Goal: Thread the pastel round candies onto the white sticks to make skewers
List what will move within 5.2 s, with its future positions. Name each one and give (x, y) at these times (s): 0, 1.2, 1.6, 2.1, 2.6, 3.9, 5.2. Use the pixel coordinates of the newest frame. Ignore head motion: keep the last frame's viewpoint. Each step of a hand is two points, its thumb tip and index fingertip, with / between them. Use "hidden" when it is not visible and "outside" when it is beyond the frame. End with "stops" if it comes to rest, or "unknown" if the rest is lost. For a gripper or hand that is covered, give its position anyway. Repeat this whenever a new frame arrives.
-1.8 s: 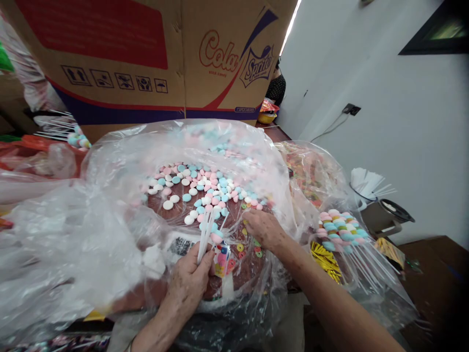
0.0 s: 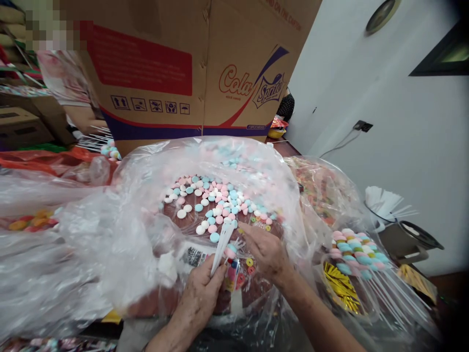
bundle of white sticks: (221, 246) (203, 246) (204, 247) (204, 247) (206, 246) (217, 249) (216, 247)
pastel candy skewer: (232, 250) (219, 241) (220, 242) (220, 242) (221, 241) (229, 246) (227, 244)
yellow ring candy: (240, 231) (220, 237) (221, 238) (220, 238) (222, 237) (232, 241) hidden
white round candy: hidden hidden hidden (246, 210) (243, 219) (245, 220) (234, 228)
left hand: (224, 265)/(225, 275) (217, 257)/(215, 269) (219, 258)/(216, 265) (218, 259)/(217, 265) (218, 259)/(217, 264) (225, 264)/(226, 261) (221, 261)/(224, 270)
right hand: (246, 236)/(233, 226) (228, 228)/(221, 229) (247, 234)/(244, 238) (248, 211)/(246, 209) (244, 221)/(241, 219) (247, 218)/(252, 214) (239, 231)/(232, 222)

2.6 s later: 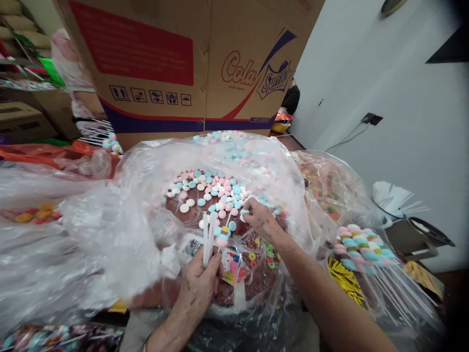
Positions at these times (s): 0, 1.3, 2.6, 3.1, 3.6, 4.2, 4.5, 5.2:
bundle of white sticks: (208, 241) (219, 243) (218, 241) (215, 240) stops
yellow ring candy: (224, 232) (234, 235) hidden hidden hidden hidden hidden hidden
white round candy: (245, 213) (248, 214) (236, 223) (232, 228) (233, 227) (233, 226) (232, 226) hidden
left hand: (221, 253)/(219, 258) (227, 258)/(228, 255) (223, 255)/(227, 264) (222, 255)/(223, 261) (226, 256)/(225, 264) stops
right hand: (246, 216)/(243, 213) (250, 212)/(254, 209) (242, 225)/(234, 216) (239, 236)/(228, 226) (273, 236)/(267, 237) (259, 232)/(256, 237) (255, 233)/(253, 237) (253, 254)/(251, 259)

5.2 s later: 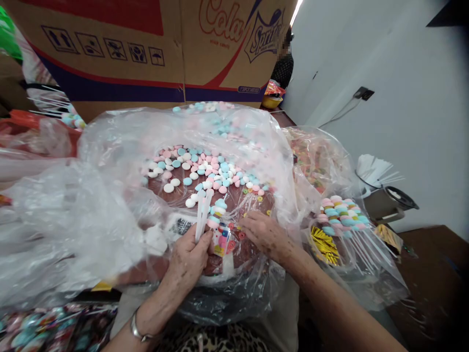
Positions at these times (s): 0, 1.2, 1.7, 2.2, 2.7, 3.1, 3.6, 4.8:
bundle of white sticks: (202, 215) (216, 222) (220, 222) (216, 222) (201, 221) (183, 217) (179, 217) (204, 218)
pastel candy skewer: (217, 213) (229, 222) (231, 223) (230, 222) (217, 217) (202, 210) (198, 208) (218, 212)
orange-yellow ring candy: hidden (251, 208) (248, 204) (241, 209) (221, 202) (206, 196) (201, 194) (225, 201)
left hand: (213, 231)/(212, 240) (219, 237)/(218, 246) (219, 237)/(219, 250) (219, 238)/(221, 246) (214, 231)/(211, 242) (203, 226)/(202, 242) (200, 225)/(199, 238) (209, 230)/(214, 230)
right hand: (242, 227)/(240, 233) (248, 212)/(251, 208) (246, 208)/(247, 203) (245, 211)/(234, 205) (234, 213)/(218, 200) (224, 204)/(215, 205) (230, 205)/(224, 202) (233, 188)/(230, 183)

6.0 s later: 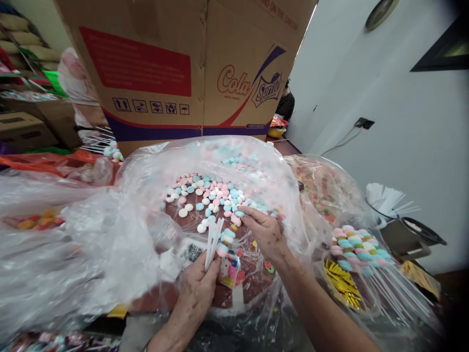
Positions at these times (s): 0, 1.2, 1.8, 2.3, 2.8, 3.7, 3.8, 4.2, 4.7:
bundle of white sticks: (213, 243) (208, 243) (207, 242) (205, 241) (203, 240) (206, 240) stops
pastel candy skewer: (228, 238) (226, 235) (330, 216) (357, 237) stops
left hand: (219, 257)/(222, 256) (223, 255)/(219, 271) unknown
right hand: (242, 216)/(236, 208) (232, 236)/(231, 211) (337, 214)/(329, 194) (366, 232)/(362, 225) (245, 271)/(246, 278) (262, 239)/(257, 243) (264, 237)/(258, 241) (267, 233)/(262, 236) unknown

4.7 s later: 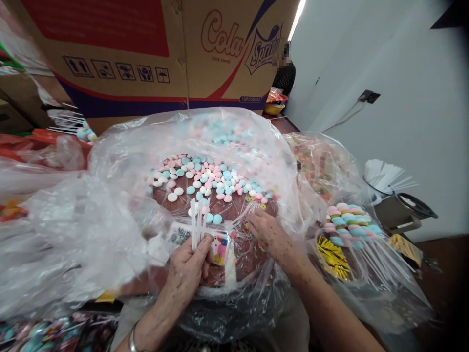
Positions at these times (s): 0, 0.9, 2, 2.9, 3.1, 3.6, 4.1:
left hand: (211, 236)/(210, 257) (210, 237)/(210, 256) (210, 239)/(211, 257) (211, 238)/(211, 253) (211, 239)/(211, 254) (212, 238)/(211, 252) (213, 238)/(212, 245)

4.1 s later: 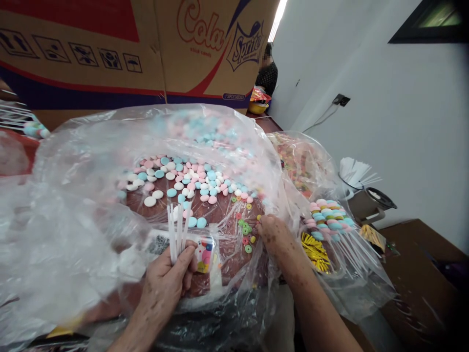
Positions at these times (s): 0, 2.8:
left hand: (195, 245)/(194, 252) (182, 242)/(197, 246)
right hand: (263, 225)/(259, 230) (173, 205)/(174, 201)

